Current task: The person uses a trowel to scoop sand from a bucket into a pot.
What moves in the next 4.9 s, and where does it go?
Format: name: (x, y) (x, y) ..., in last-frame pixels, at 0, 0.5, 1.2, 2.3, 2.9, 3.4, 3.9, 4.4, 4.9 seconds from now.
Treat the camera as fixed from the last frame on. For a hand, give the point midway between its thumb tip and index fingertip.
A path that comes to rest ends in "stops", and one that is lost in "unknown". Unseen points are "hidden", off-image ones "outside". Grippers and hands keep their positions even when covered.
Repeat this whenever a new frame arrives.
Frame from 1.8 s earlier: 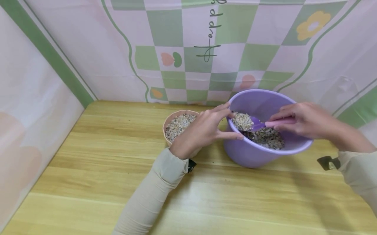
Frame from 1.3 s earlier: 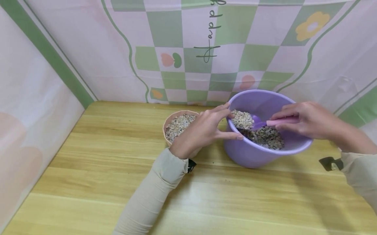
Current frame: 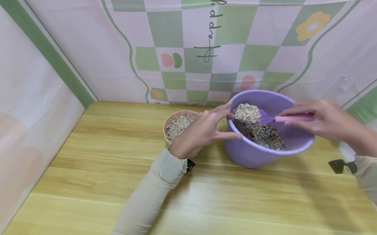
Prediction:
purple trowel with pink handle: (270, 119) (274, 117) (279, 114) (273, 111) (260, 114) (249, 116) (239, 119) (227, 121) (220, 121)
left hand: (246, 130) (246, 129) (246, 129) (225, 130) (197, 128) (188, 132) (186, 132) stops
right hand: (292, 122) (297, 120) (303, 117) (296, 114) (282, 118) (271, 119) (260, 121) (247, 123) (240, 122)

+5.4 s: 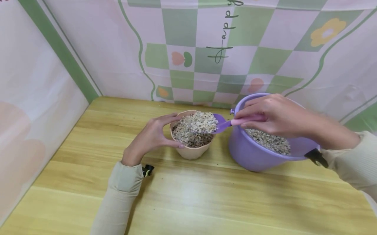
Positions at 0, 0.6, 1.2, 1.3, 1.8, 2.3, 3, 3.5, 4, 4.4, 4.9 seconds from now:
purple trowel with pink handle: (226, 124) (222, 124) (217, 124) (216, 124) (213, 123) (211, 122) (218, 116) (218, 113) (217, 122) (222, 127) (216, 127)
right hand: (245, 125) (241, 125) (233, 125) (233, 125) (230, 125) (230, 125) (234, 117) (233, 116) (239, 126) (245, 130) (238, 130)

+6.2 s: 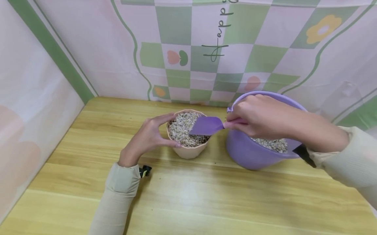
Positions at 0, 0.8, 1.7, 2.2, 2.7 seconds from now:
purple trowel with pink handle: (220, 126) (220, 136) (274, 113) (271, 127) (265, 131)
right hand: (241, 129) (238, 140) (294, 119) (291, 130) (283, 134)

